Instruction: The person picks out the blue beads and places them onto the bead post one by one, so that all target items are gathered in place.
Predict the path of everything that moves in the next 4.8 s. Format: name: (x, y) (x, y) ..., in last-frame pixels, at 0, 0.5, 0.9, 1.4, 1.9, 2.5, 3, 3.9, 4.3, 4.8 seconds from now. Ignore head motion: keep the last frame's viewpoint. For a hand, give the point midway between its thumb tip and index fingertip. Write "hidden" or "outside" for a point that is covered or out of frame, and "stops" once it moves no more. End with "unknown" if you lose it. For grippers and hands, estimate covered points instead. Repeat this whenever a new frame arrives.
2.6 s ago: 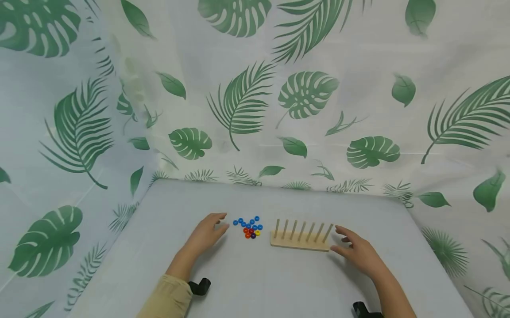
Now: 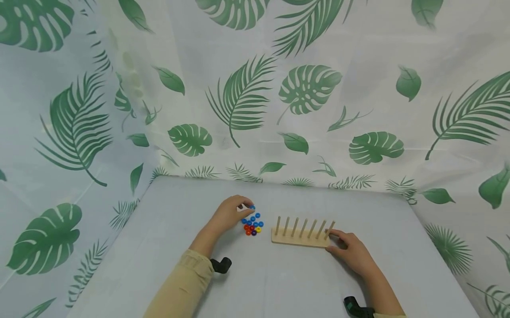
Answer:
blue bead: (253, 208) (273, 210) (278, 213) (279, 216) (279, 222) (278, 227) (277, 229) stops
left hand: (262, 208) (282, 211) (287, 214) (289, 216) (288, 221) (287, 227) (286, 227) (280, 224) (262, 212) (248, 212)

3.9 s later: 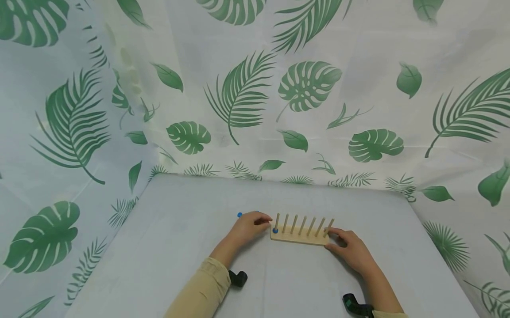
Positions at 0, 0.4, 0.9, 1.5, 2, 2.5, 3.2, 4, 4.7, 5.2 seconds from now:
blue bead: (240, 215) (240, 215) (240, 215) (240, 215) (239, 214) (240, 213) (239, 211) (250, 206) (274, 210) (279, 212)
left hand: (279, 222) (261, 210) (247, 210) (249, 213) (250, 214) (250, 214) (248, 212) (260, 206) (284, 210) (289, 213)

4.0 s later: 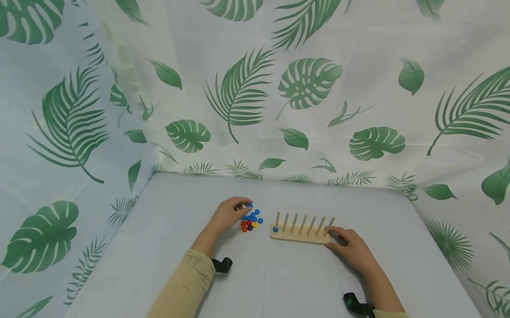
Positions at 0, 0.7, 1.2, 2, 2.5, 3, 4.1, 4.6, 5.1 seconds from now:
blue bead: (250, 205) (274, 209) (279, 211) (278, 218) (277, 224) stops
left hand: (260, 205) (284, 209) (289, 212) (288, 218) (287, 223) (286, 226) (280, 219) (256, 207) (252, 213)

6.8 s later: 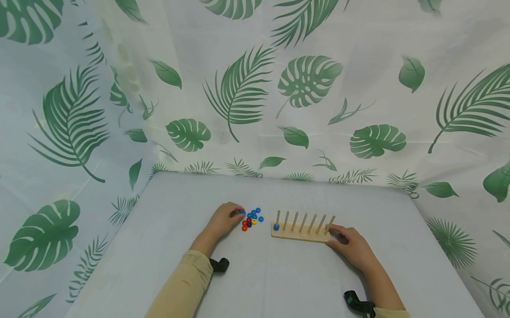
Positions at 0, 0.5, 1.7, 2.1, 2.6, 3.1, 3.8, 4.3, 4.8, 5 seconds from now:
blue bead: (244, 213) (245, 208) (273, 206) (277, 209) (279, 211) (279, 216) (278, 223) stops
left hand: (252, 212) (255, 209) (282, 207) (287, 209) (288, 211) (287, 216) (286, 221) stops

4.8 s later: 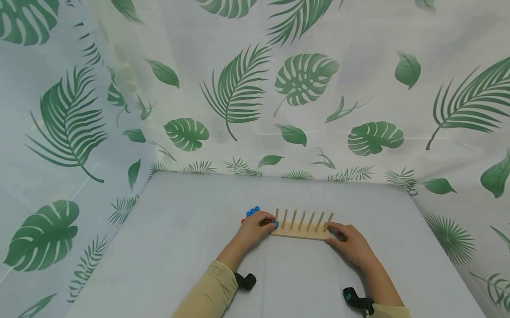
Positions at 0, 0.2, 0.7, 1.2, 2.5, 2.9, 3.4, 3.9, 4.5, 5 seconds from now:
blue bead: (249, 214) (249, 214) (249, 214) (249, 214) (249, 213) (248, 213) (248, 213) (248, 211) (248, 207) (261, 202)
left hand: (284, 221) (284, 222) (280, 215) (260, 205) (257, 211) (258, 212) (257, 212) (256, 210) (257, 208) (270, 203)

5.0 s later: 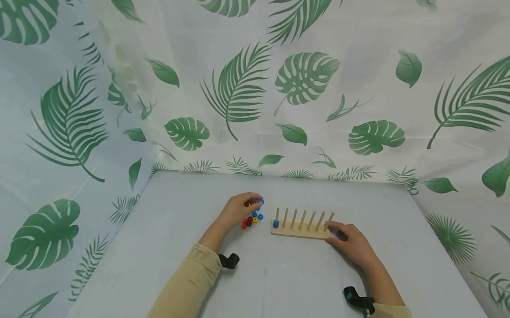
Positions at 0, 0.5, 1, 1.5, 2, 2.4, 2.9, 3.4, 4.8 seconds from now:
blue bead: (261, 201) (273, 203) (278, 207) (278, 209) (278, 214) (277, 219) stops
left hand: (271, 202) (282, 203) (288, 207) (288, 210) (287, 214) (286, 217) (285, 219) (280, 216) (257, 209)

